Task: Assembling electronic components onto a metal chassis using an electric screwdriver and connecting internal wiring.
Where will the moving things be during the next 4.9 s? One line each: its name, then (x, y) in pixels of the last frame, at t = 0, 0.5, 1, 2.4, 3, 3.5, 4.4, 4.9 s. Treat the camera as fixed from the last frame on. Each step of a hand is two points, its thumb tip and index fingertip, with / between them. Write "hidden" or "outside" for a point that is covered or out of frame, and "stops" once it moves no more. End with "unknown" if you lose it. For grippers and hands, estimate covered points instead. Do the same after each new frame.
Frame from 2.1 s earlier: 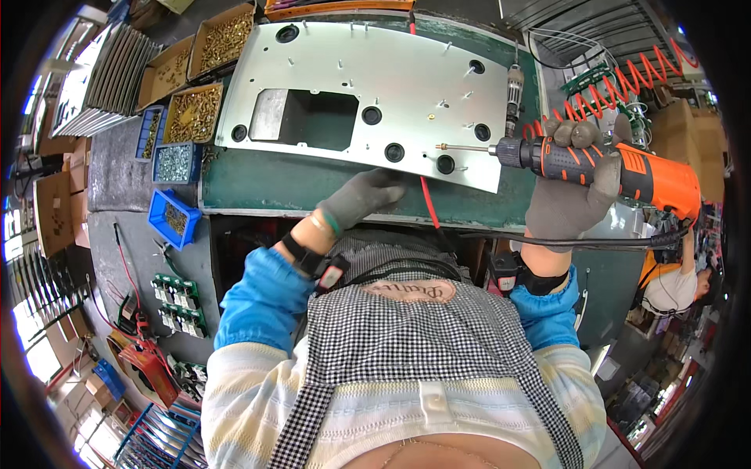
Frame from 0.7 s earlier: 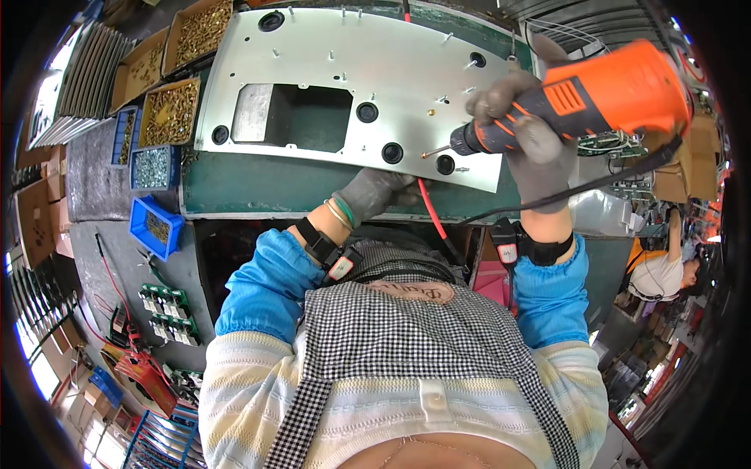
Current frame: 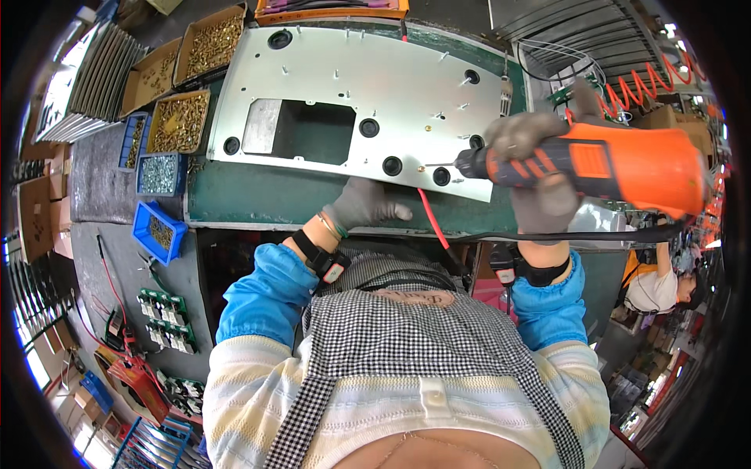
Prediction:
orange electric screwdriver: (587, 164) (585, 129) (560, 115) (551, 91) (539, 82) (538, 83) (542, 93) (548, 97)
left hand: (418, 204)/(412, 158) (432, 201)/(433, 166) (431, 198)/(433, 164) (172, 157)/(167, 160) (172, 161)/(173, 164) (163, 166)/(169, 162) (378, 150)/(391, 153) (392, 123)/(412, 127)
right hand: (548, 181)/(572, 79) (556, 115)/(581, 70) (506, 98)/(558, 62) (509, 99)/(517, 55) (491, 90)/(488, 80) (483, 91)/(486, 73) (496, 102)/(494, 89) (484, 101)/(510, 59)

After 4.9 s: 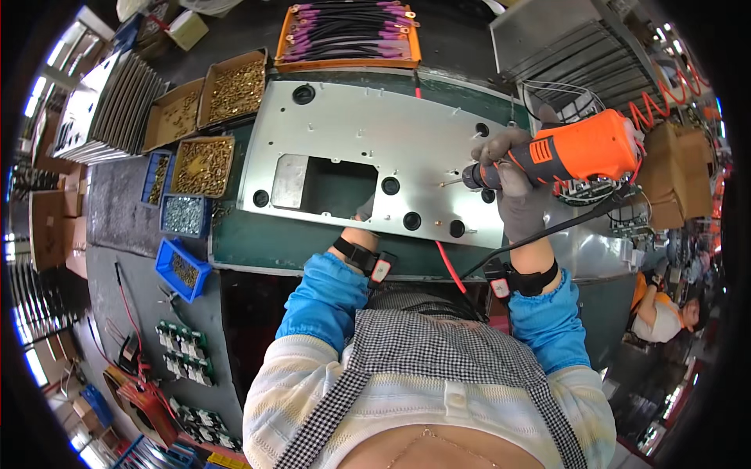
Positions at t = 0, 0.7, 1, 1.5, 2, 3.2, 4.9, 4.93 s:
orange electric screwdriver: (552, 156) (555, 169) (553, 158) (541, 143) (532, 126) (564, 205) (541, 158) (539, 158)
left hand: (409, 177)/(427, 180) (419, 169)/(443, 172) (419, 175)/(439, 176) (418, 175)/(435, 173) (409, 182)/(423, 175) (414, 229)/(417, 224) (430, 229)/(431, 214) (430, 230)/(433, 214)
right hand: (495, 164)/(517, 120) (497, 170)/(514, 148) (509, 159)/(508, 142) (486, 151)/(498, 114) (481, 142)/(482, 128) (529, 212)/(556, 145) (505, 182)/(517, 115) (502, 182)/(514, 115)

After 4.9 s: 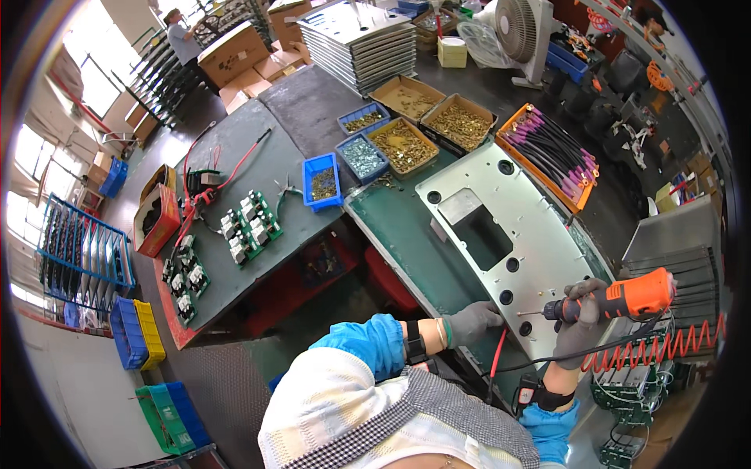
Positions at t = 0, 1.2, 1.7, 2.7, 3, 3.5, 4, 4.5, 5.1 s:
orange electric screwdriver: (614, 300) (599, 305) (604, 297) (618, 298) (614, 293) (600, 307) (632, 308) (640, 264) (643, 205)
left hand: (503, 321)/(512, 315) (495, 323)/(501, 320) (478, 300)/(482, 290) (437, 206)/(425, 179) (430, 202)/(426, 174) (442, 204)/(445, 183) (344, 191)/(335, 176) (210, 208)/(202, 213) (217, 169)/(215, 173)
right hand: (586, 296)/(615, 267) (557, 311)/(597, 258) (560, 307)/(593, 261) (593, 298)/(613, 262) (584, 296)/(604, 267) (548, 310)/(568, 298) (602, 300)/(601, 283) (568, 239)/(570, 227) (570, 229)/(573, 222)

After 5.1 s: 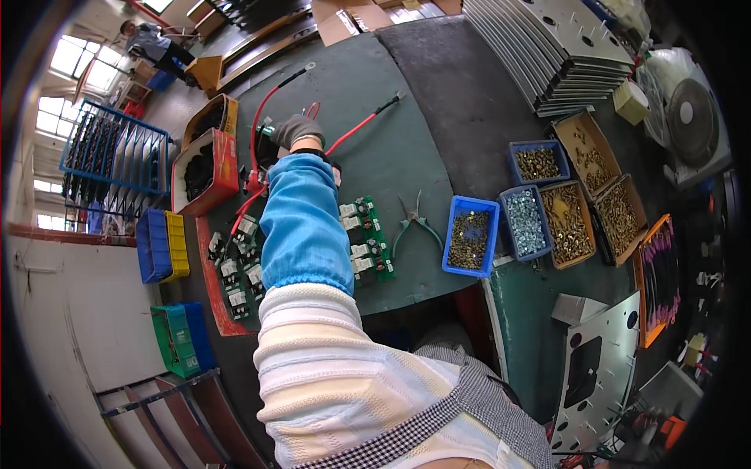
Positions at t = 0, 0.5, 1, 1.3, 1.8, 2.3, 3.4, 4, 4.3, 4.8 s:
orange electric screwdriver: (663, 430) hidden hidden outside outside outside (624, 456) (613, 421) (615, 415) (613, 429)
large green circuit board with red wires: (277, 141) (355, 90) (623, 413) (599, 389) (587, 378) (585, 379) (583, 371) stops
small green relay circuit board: (247, 252) (247, 252) (247, 252) (247, 252) (247, 252) (247, 252) (247, 252) (249, 234) (250, 228) (263, 241)
left hand: (303, 126)/(297, 127) (333, 67)/(335, 68) (650, 386)/(658, 384) (621, 375)/(622, 367) (589, 364)/(618, 360) (616, 364)/(611, 359) (363, 257)/(322, 245) (267, 224)/(246, 220) (260, 226)/(255, 229) (277, 262)/(269, 250)
right hand: (629, 402)/(635, 391) (644, 437)/(652, 421) outside outside outside outside (616, 440)/(626, 430) (624, 418)/(630, 405) (618, 414)/(630, 399) (632, 422)/(628, 409)

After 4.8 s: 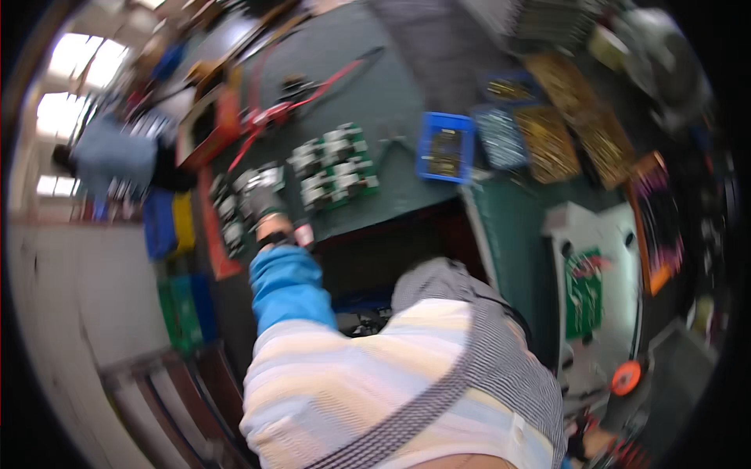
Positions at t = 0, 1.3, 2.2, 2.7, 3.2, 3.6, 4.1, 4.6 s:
orange electric screwdriver: (624, 380) (627, 459) (647, 396) (654, 396) (659, 391) (662, 416) (652, 433) (649, 429)
small green relay circuit board: (261, 181) (625, 277) stops
left hand: (273, 199)/(266, 190) (649, 269)/(652, 269) (445, 152)/(445, 143) (442, 145)/(445, 140) (431, 128)/(446, 126) (566, 171)/(575, 178) (634, 291)/(626, 299) (634, 294)/(624, 304)
right hand: (645, 372)/(640, 357) (628, 447)/(649, 437) (641, 397)/(673, 357) (654, 394)/(681, 357) (658, 393)/(686, 352) unknown

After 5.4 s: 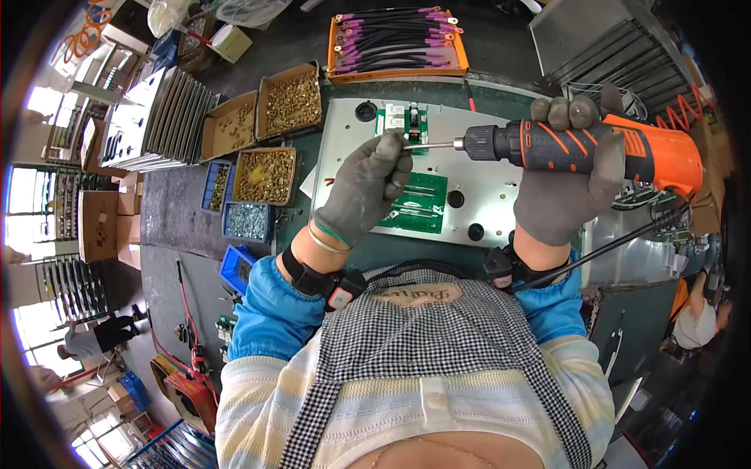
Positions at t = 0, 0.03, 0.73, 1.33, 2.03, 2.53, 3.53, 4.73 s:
orange electric screwdriver: (598, 149) (599, 149) (596, 100) (577, 85) (538, 61) (522, 51) (491, 9) (551, 57)
small green relay circuit board: (402, 125) (402, 125) (402, 125) (405, 130) (404, 126) (405, 125) hidden (384, 133)
left hand: (390, 134)/(405, 154) (392, 136)/(405, 155) (343, 138)/(338, 101) (394, 164)/(398, 143) (393, 157)/(396, 140) (394, 153)/(396, 139) (341, 124)/(355, 118) (338, 101)/(345, 113)
right hand: (618, 146)/(612, 88) (618, 144)/(611, 87) (594, 83)/(593, 58) (561, 69)/(572, 44) (504, 50)/(529, 28) (477, 49)/(490, 29) (431, 24)/(444, 20) (503, 49)/(511, 50)

